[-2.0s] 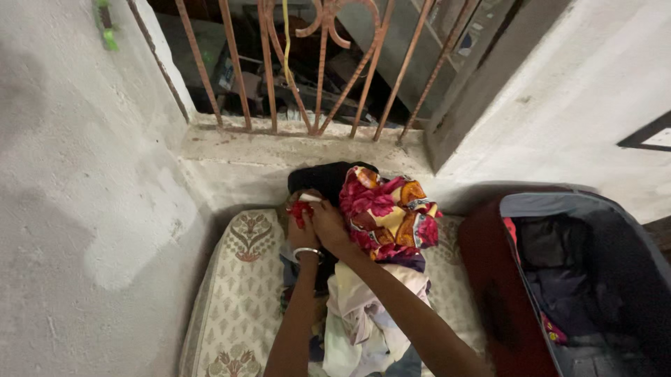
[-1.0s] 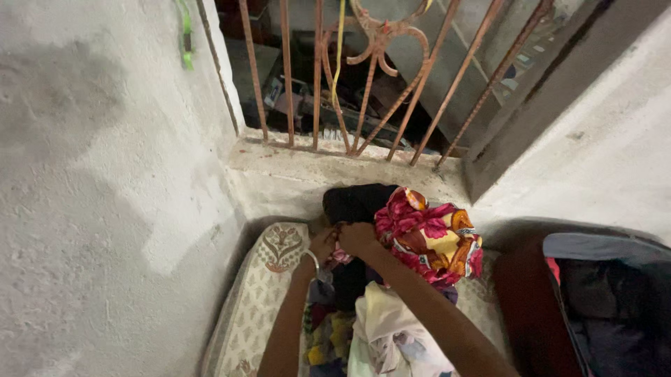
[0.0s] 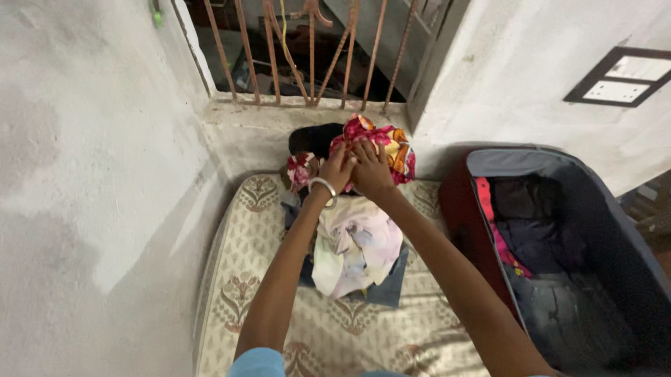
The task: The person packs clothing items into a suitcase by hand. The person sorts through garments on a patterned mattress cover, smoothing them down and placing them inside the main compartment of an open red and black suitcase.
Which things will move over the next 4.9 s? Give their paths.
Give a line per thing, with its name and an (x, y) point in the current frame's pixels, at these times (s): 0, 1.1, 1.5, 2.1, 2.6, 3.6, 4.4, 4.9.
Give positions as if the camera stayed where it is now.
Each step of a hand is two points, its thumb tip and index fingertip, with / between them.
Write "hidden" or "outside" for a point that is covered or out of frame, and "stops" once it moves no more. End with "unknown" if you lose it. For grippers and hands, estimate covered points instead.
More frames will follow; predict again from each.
magenta garment with yellow trim: (507, 251) (507, 251) (507, 251) (507, 251) (507, 245) (507, 236) (529, 237) (528, 242)
left hand: (353, 160)/(340, 141) (434, 228)/(421, 216) (465, 222)/(458, 221) (504, 241)/(496, 221) (494, 242)/(487, 221) (483, 260)/(471, 248) (494, 255)/(484, 242) (508, 258)/(505, 226)
right hand: (352, 174)/(348, 149) (435, 217)/(440, 209) (479, 224)/(481, 220) (514, 242)/(522, 238) (499, 236)/(503, 229) (500, 266)/(514, 246) (519, 239)/(521, 242) (521, 234)/(517, 233)

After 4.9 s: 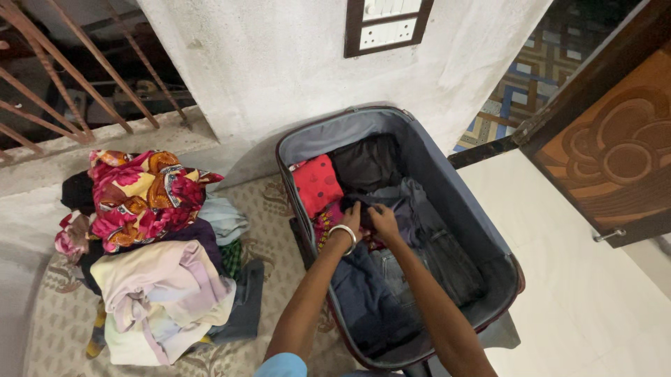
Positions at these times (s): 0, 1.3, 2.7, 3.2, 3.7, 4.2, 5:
dark navy garment: (384, 213) (367, 218) (295, 228) (271, 261) (248, 283) (195, 271) (209, 277)
left hand: (367, 233)/(357, 201) (367, 207)/(361, 199) (278, 218)/(275, 217) (256, 248)/(240, 251) (225, 267)/(225, 253) (133, 237)/(119, 215) (150, 280)/(134, 274)
right hand: (368, 207)/(368, 205) (374, 217)/(382, 215) (302, 209)/(302, 206) (267, 251)/(279, 238) (253, 242)/(252, 241) (152, 242)/(176, 244) (159, 278)/(186, 272)

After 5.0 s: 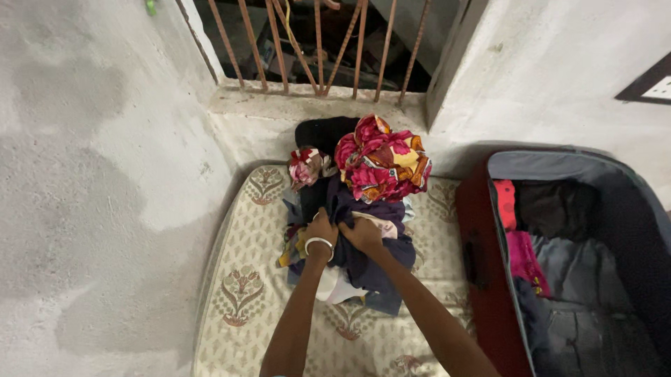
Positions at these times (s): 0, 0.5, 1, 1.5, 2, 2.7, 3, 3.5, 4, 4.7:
dark navy garment: (369, 241) (368, 241) (369, 241) (367, 242) (367, 242) (370, 241) (364, 246) (389, 264) (408, 262) (407, 259)
left hand: (333, 223)/(323, 212) (333, 222)/(322, 212) (334, 222)/(323, 212) (332, 222)/(322, 212) (334, 223)/(323, 212) (332, 216)/(323, 204) (341, 217)/(330, 201) (378, 230)/(375, 208) (429, 234)/(419, 208) (395, 216)/(390, 214)
right hand: (340, 224)/(354, 228) (340, 222)/(355, 227) (339, 223)/(355, 227) (340, 223)/(356, 227) (340, 223)/(355, 223) (341, 220)/(357, 222) (350, 224)/(367, 225) (384, 234)/(402, 238) (437, 223)/(422, 224) (415, 232)/(405, 236)

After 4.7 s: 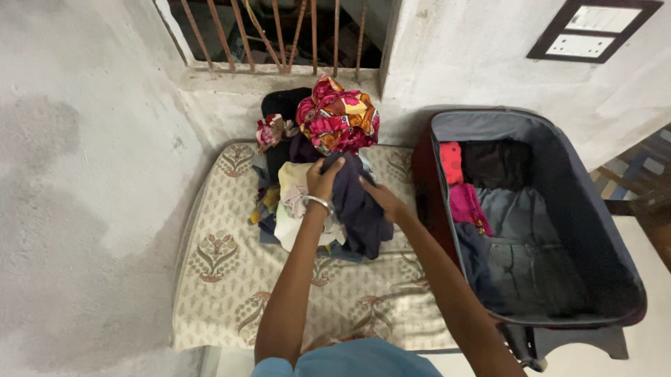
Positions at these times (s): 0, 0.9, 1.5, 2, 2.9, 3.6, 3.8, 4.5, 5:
dark navy garment: (356, 204) (335, 195) (379, 194) (371, 201) (326, 204) (296, 141) (302, 152) (305, 158) (307, 157)
left hand: (342, 162)/(339, 163) (315, 169)/(304, 161) (389, 198)/(379, 181) (324, 162)/(324, 163) (323, 191)/(313, 180) (290, 97)/(282, 101) (314, 132)/(301, 122) (315, 152)/(303, 144) (316, 162)/(299, 152)
right hand: (363, 180)/(357, 188) (339, 167)/(366, 142) (387, 183)/(389, 173) (426, 179)/(415, 172) (330, 166)/(322, 165) (317, 123)/(321, 115) (313, 134)/(325, 111) (317, 154)/(326, 134) (319, 160)/(327, 130)

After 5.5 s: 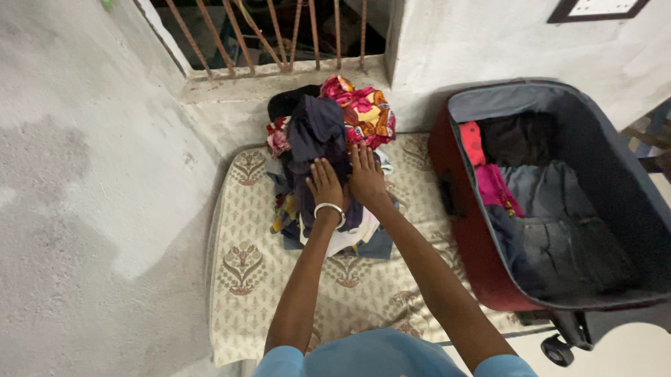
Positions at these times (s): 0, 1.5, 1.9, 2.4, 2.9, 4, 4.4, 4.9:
magenta garment with yellow trim: (496, 188) (496, 188) (496, 188) (496, 188) (496, 188) (503, 172) (497, 179) (486, 175)
left hand: (346, 181)/(322, 160) (466, 182)/(461, 182) (511, 192)/(502, 191) (502, 241)/(499, 225) (492, 230)/(486, 219) (479, 200)/(483, 178) (474, 198)/(475, 178) (487, 201)/(482, 186)
right hand: (349, 177)/(358, 146) (491, 186)/(490, 183) (521, 203)/(525, 199) (522, 239)/(523, 228) (518, 231)/(517, 226) (498, 197)/(498, 180) (492, 186)/(497, 174) (485, 166)/(488, 155)

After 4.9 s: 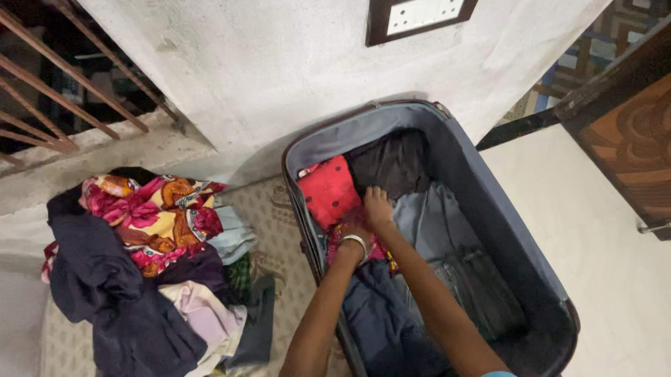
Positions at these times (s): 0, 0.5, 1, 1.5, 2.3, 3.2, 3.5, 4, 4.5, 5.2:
black trousers: (390, 165) (390, 165) (387, 186) (379, 184) (364, 226) (257, 260) (231, 271) (204, 266) (192, 308) (210, 304)
magenta garment with yellow trim: (354, 235) (366, 237) (375, 252) stops
left hand: (375, 244)/(368, 225) (372, 236)/(364, 222) (356, 193)/(356, 214) (374, 203)/(358, 193) (334, 207)/(330, 190) (224, 232)/(228, 220) (167, 240)/(188, 249) (149, 241)/(152, 228) (55, 256)/(75, 261) (161, 272)/(133, 255)
right hand: (368, 200)/(369, 186) (373, 199)/(378, 187) (368, 197)/(375, 208) (398, 175)/(390, 179) (383, 202)/(386, 205) (274, 248)/(267, 232) (252, 280)/(228, 266) (230, 271)/(236, 234) (226, 338)/(252, 317) (193, 260)/(186, 239)

